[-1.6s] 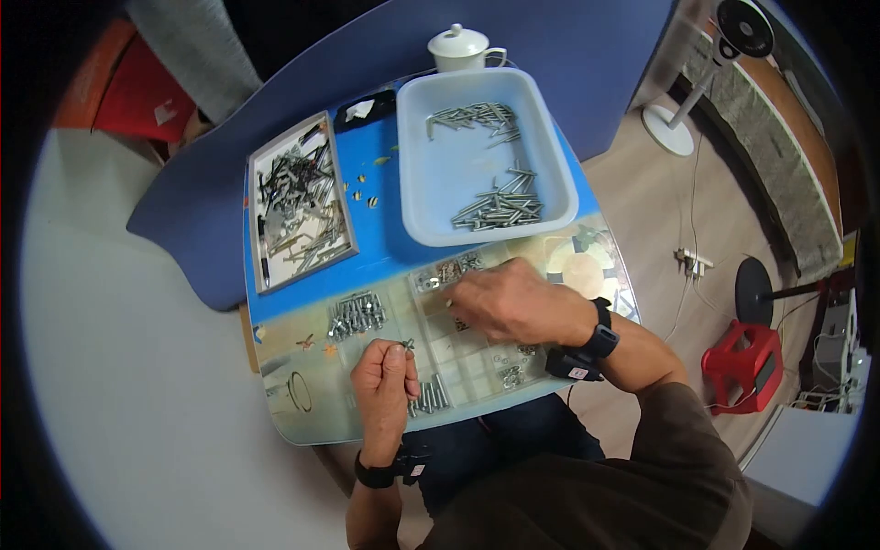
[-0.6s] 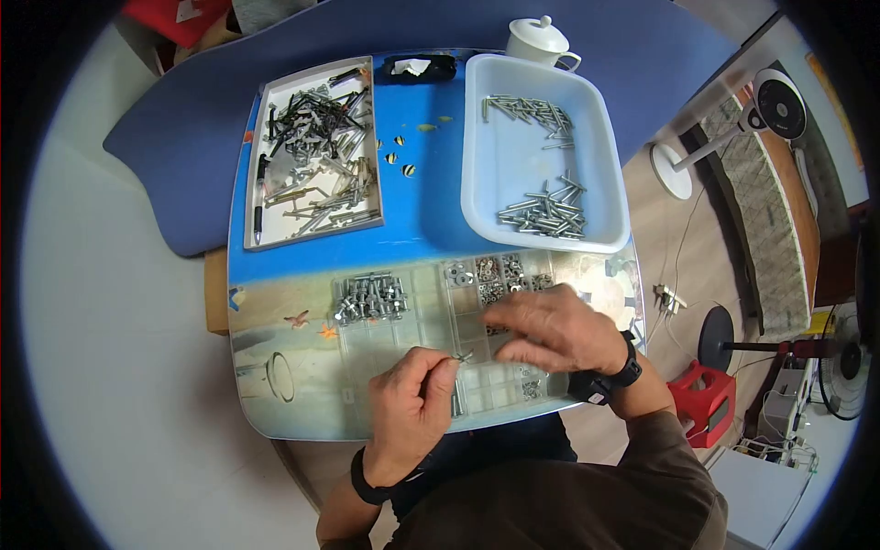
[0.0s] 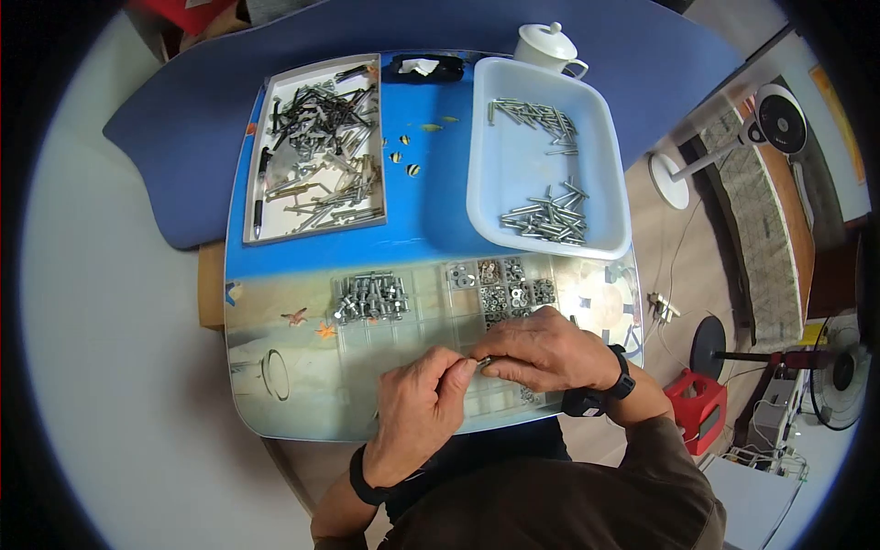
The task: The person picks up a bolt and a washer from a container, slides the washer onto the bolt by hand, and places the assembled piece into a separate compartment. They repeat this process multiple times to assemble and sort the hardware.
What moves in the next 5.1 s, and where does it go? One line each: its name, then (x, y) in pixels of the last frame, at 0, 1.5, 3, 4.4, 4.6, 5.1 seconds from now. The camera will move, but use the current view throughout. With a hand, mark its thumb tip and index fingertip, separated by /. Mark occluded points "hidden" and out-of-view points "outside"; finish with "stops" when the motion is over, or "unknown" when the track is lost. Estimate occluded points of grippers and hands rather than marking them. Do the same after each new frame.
silver bolt: hidden hidden (389, 283) (462, 370) (472, 365) (475, 342)
left hand: (470, 363)/(461, 369) (377, 408)/(368, 407) (377, 391)/(367, 380) (455, 383)/(449, 377) (462, 374)/(454, 363) (474, 353)/(459, 337)
right hand: (490, 376)/(479, 352) (412, 308)/(398, 285) (403, 296)/(394, 274) (473, 360)/(451, 358) (487, 360)/(462, 357) (488, 339)/(473, 336)

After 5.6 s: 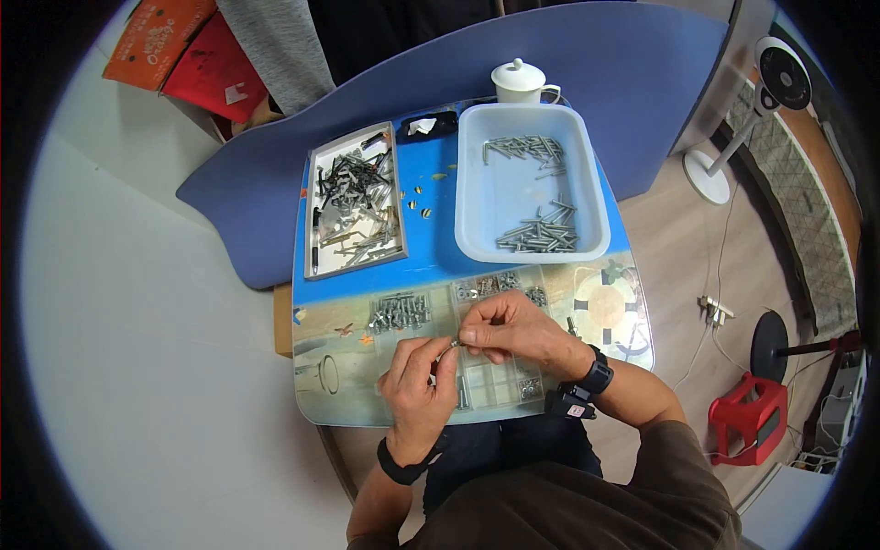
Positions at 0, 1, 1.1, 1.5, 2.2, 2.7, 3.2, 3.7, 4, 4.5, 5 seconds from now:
silver bolt: (455, 342) (459, 338) (460, 337) (462, 336) (464, 326) stops
left hand: (453, 351)/(445, 340) (461, 341)/(453, 340) (460, 342)/(452, 341) (458, 342)/(453, 343) (462, 328)/(455, 331) (462, 330)/(458, 326) (456, 329)/(454, 326) stops

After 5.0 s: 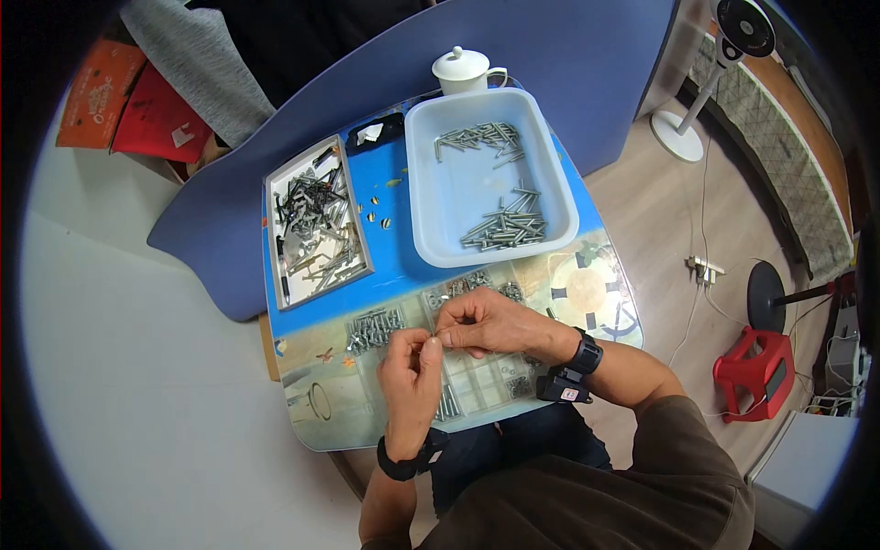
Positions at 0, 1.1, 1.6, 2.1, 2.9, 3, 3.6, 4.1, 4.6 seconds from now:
silver bolt: (435, 335) (436, 338) (436, 340) (438, 362) (435, 362) (428, 364) (424, 361) hidden hidden
left hand: (429, 339)/(428, 341) (429, 343)/(431, 340) (406, 331)/(417, 338) (423, 353)/(438, 358) (420, 358)/(433, 362) (414, 362)/(428, 362) (416, 358)/(431, 360) (425, 357)/(438, 368) (368, 383)/(378, 375)
right hand: (436, 340)/(449, 348) (440, 342)/(452, 350) (441, 343)/(447, 348) (447, 363)/(448, 354) (447, 361)/(441, 348) (458, 338)/(453, 324) (484, 291)/(477, 273) (439, 365)/(426, 351) (431, 326)/(424, 321)

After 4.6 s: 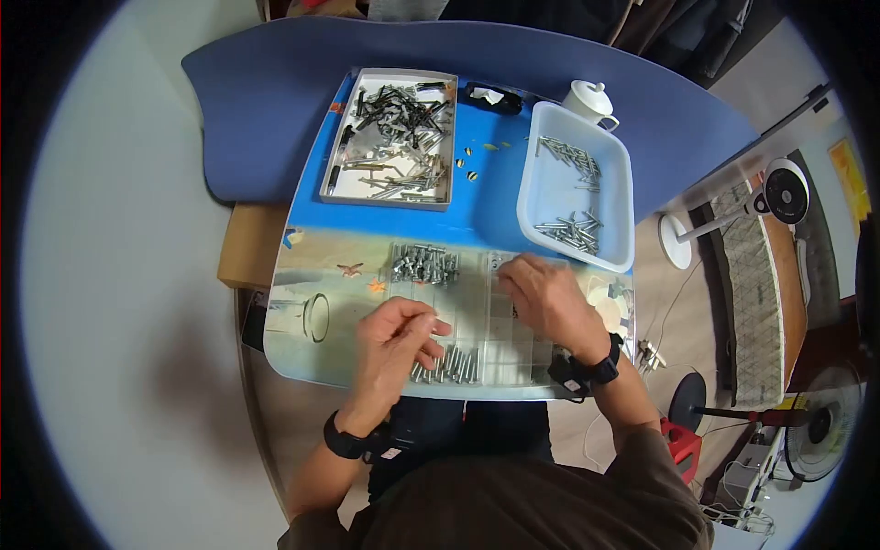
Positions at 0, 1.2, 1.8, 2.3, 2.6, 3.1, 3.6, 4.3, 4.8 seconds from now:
silver bolt: hidden hidden hidden hidden hidden (459, 275) (451, 326) (491, 324) (510, 318)
left hand: (428, 315)/(435, 312) (399, 376)/(395, 369) (397, 380)/(391, 368) (393, 383)/(383, 363) (387, 379)/(376, 361) (379, 375)/(365, 354) (444, 350)/(435, 331) (469, 325)/(481, 321) (502, 319)/(505, 312)
right hand: (508, 286)/(507, 278) (509, 266)/(504, 259) (497, 279)/(480, 264) (470, 280)/(460, 259) (468, 282)/(462, 258) (471, 282)/(472, 270) (471, 337)/(477, 323) (509, 336)/(502, 311) (518, 322)/(508, 304)

